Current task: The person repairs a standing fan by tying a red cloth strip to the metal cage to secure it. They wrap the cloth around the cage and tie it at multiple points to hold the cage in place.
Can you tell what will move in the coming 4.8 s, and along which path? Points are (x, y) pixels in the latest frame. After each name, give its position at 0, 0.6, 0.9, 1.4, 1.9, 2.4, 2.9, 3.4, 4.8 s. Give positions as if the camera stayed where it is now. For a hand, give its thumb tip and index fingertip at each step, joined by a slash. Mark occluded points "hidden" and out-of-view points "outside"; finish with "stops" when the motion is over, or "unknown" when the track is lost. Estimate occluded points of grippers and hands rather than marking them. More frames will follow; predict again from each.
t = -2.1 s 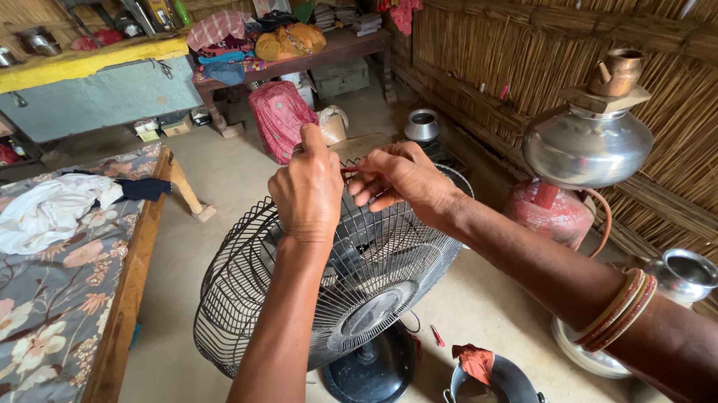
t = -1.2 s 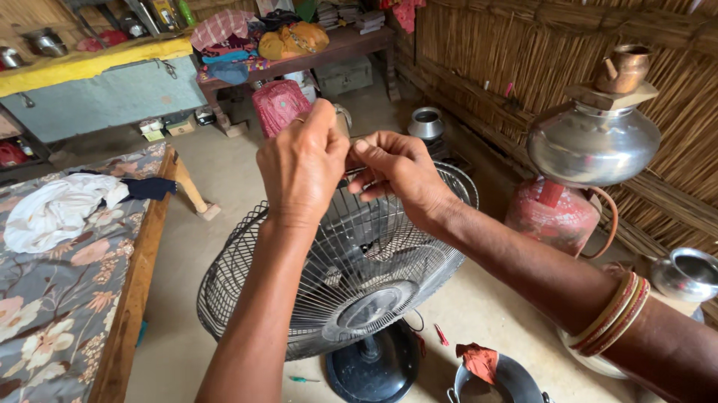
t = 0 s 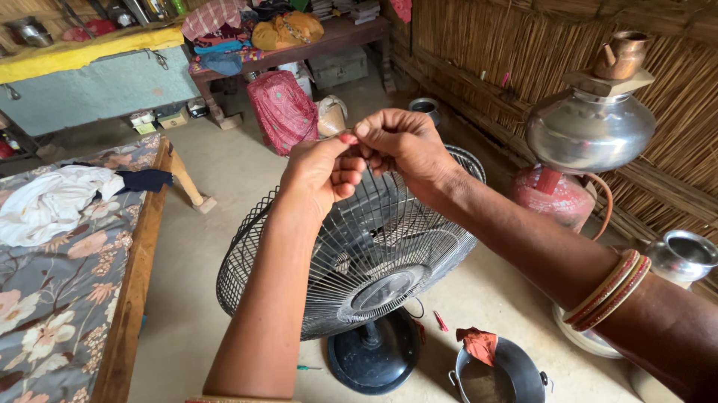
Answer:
black pedestal fan with wire cage: (357, 252) (366, 244) (375, 247) (378, 243) (381, 250) (373, 245) (380, 242) (375, 242) (368, 243)
red cloth strip: (349, 140) (356, 156) (350, 152) (357, 156) (355, 149) (349, 150) (342, 135) (337, 123) (349, 164)
left hand: (349, 135)/(355, 147) (335, 144)/(339, 157) (330, 149)/(343, 163) (335, 148)/(342, 163) (323, 143)/(328, 149) (310, 146)/(314, 153) (332, 151)/(337, 151) (345, 152)/(346, 159) (345, 150)/(346, 156)
right hand: (361, 124)/(361, 139) (378, 162)/(362, 150) (374, 148)/(358, 140) (382, 147)/(366, 144) (382, 147)/(363, 138) (377, 145)/(362, 141) (352, 127)/(345, 138) (342, 112)/(338, 119) (406, 166)/(368, 153)

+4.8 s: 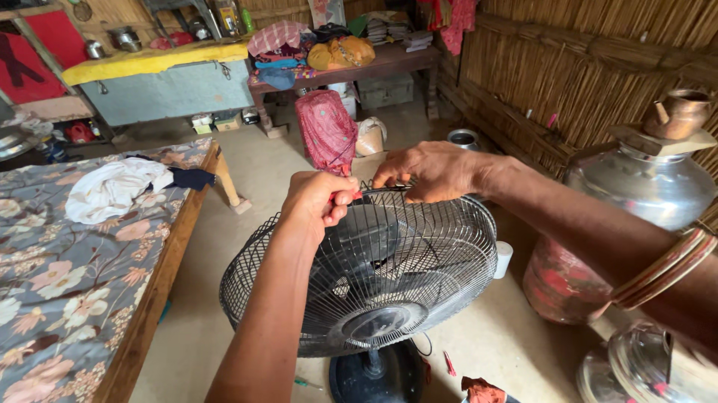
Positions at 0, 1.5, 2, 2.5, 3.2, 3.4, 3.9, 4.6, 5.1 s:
right hand: (410, 204)/(375, 186) (426, 201)/(405, 181) (426, 197)/(404, 181) (426, 206)/(408, 204) (430, 213)/(409, 208) (432, 214)/(412, 209) (430, 214)/(414, 210) (425, 208)/(410, 204) (351, 157)/(364, 166)

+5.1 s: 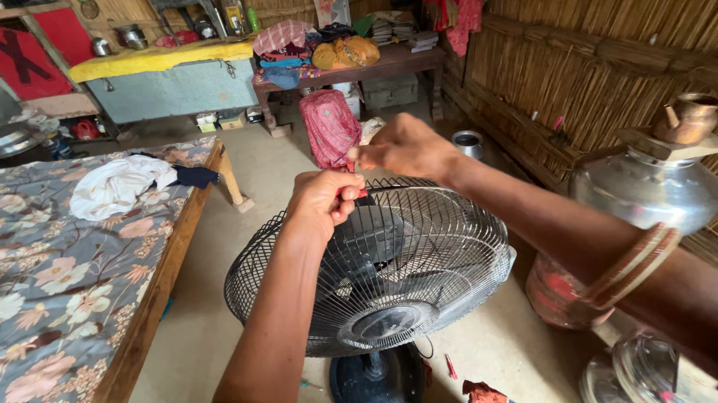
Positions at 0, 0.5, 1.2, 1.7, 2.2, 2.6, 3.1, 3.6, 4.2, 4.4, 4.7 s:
red cloth strip: (357, 182) (359, 170) (351, 168) (360, 160) (361, 171) (365, 191) stops
left hand: (359, 179)/(355, 182) (355, 175)/(354, 182) (367, 183)/(366, 196) (359, 183)/(354, 178) (365, 183)/(361, 175) (359, 180)/(359, 193) (359, 179)/(360, 183) (359, 180)/(360, 183) (362, 179)/(364, 185) (363, 182)/(365, 192) (362, 181)/(365, 195)
right hand: (358, 156)/(370, 165) (359, 164)/(360, 168) (354, 165)/(356, 170) (370, 162)/(362, 160) (365, 175)/(358, 173) (379, 167)/(366, 157) (391, 158)/(382, 162) (374, 178)/(373, 182) (374, 176)/(371, 174) stops

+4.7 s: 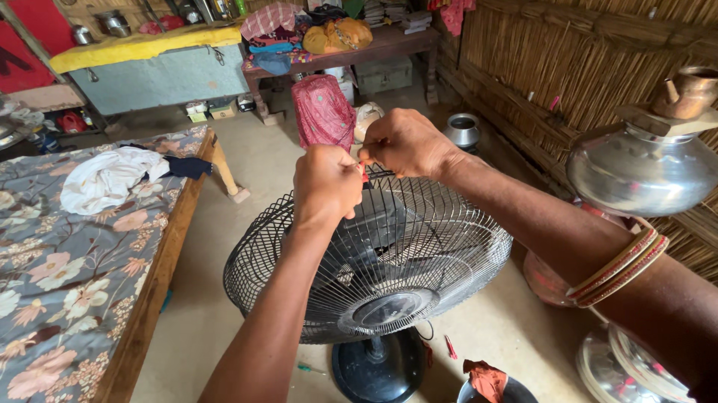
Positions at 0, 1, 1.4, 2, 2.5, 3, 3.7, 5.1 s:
black pedestal fan with wire cage: (369, 260) (368, 263) (366, 262) (367, 268) (377, 267) (385, 257) stops
left hand: (357, 164)/(361, 178) (356, 179)/(360, 189) (355, 161)/(354, 163) (354, 168)/(362, 172) (372, 174)/(377, 177) (374, 160)/(358, 166) (358, 164)/(354, 164) (358, 170)/(359, 177)
right hand: (366, 155)/(370, 152) (385, 151)/(380, 153) (382, 185)/(386, 183) (376, 174)/(364, 162) (363, 157)/(360, 157) (362, 148)/(360, 151) (358, 152)/(354, 155) (370, 172)/(363, 164)

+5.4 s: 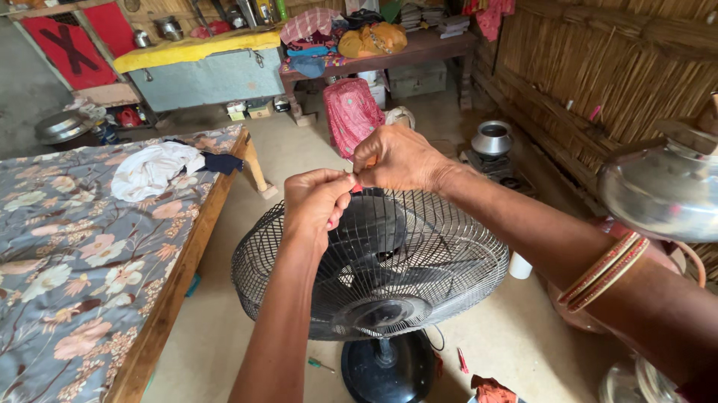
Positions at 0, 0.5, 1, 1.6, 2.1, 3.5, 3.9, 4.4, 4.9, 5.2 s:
black pedestal fan with wire cage: (371, 264) (368, 266) (361, 266) (356, 265) (355, 266) (354, 268) (353, 267) (358, 269) (357, 261) (361, 261)
left hand: (352, 178)/(353, 183) (351, 182)/(351, 186) (347, 175)/(345, 178) (347, 175)/(348, 177) (349, 175)/(347, 179) (351, 180)/(353, 180) (353, 177)/(352, 184) (347, 182)/(347, 187) (339, 190)/(335, 180) (337, 191)/(340, 186)
right hand: (362, 182)/(360, 178) (363, 174)/(354, 169) (368, 181)/(355, 172) (366, 175)/(367, 165) (364, 182)/(370, 176) (362, 185)/(368, 179) (358, 183)/(370, 175) (383, 175)/(382, 171) (416, 186)/(396, 170) (423, 182)/(408, 169)

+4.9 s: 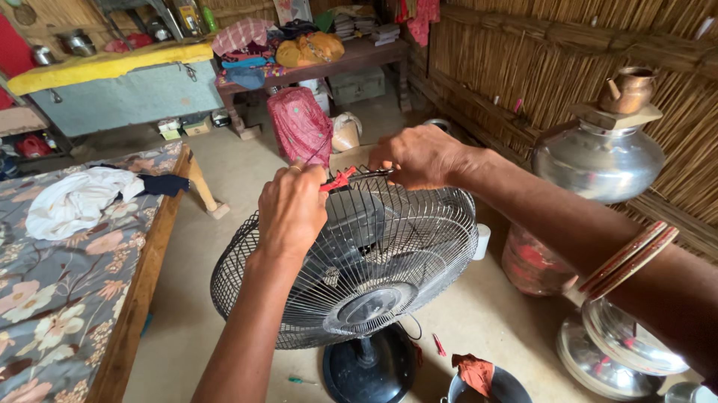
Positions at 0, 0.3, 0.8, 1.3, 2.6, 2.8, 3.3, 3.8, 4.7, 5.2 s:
black pedestal fan with wire cage: (348, 260) (350, 260) (349, 262) (351, 261) (349, 279) (347, 286) (344, 275) (319, 276) (337, 268) (318, 262)
red cloth strip: (340, 179) (340, 179) (340, 179) (343, 181) (338, 197) stops
left hand: (323, 192)/(318, 183) (319, 195)/(320, 189) (326, 190)/(325, 188) (324, 194)/(324, 182) (296, 220)/(287, 202) (274, 235)/(267, 220) (246, 251)/(234, 230) (242, 269)/(242, 250) (256, 264)/(256, 257) (267, 252)/(267, 247)
right hand: (395, 181)/(373, 168) (400, 177)/(384, 166) (392, 185)/(377, 160) (364, 183)/(350, 177) (293, 217)/(295, 203) (269, 235)/(274, 222) (236, 260)/(241, 242) (226, 274)/(238, 256) (230, 276)/(240, 266) (242, 266)/(252, 260)

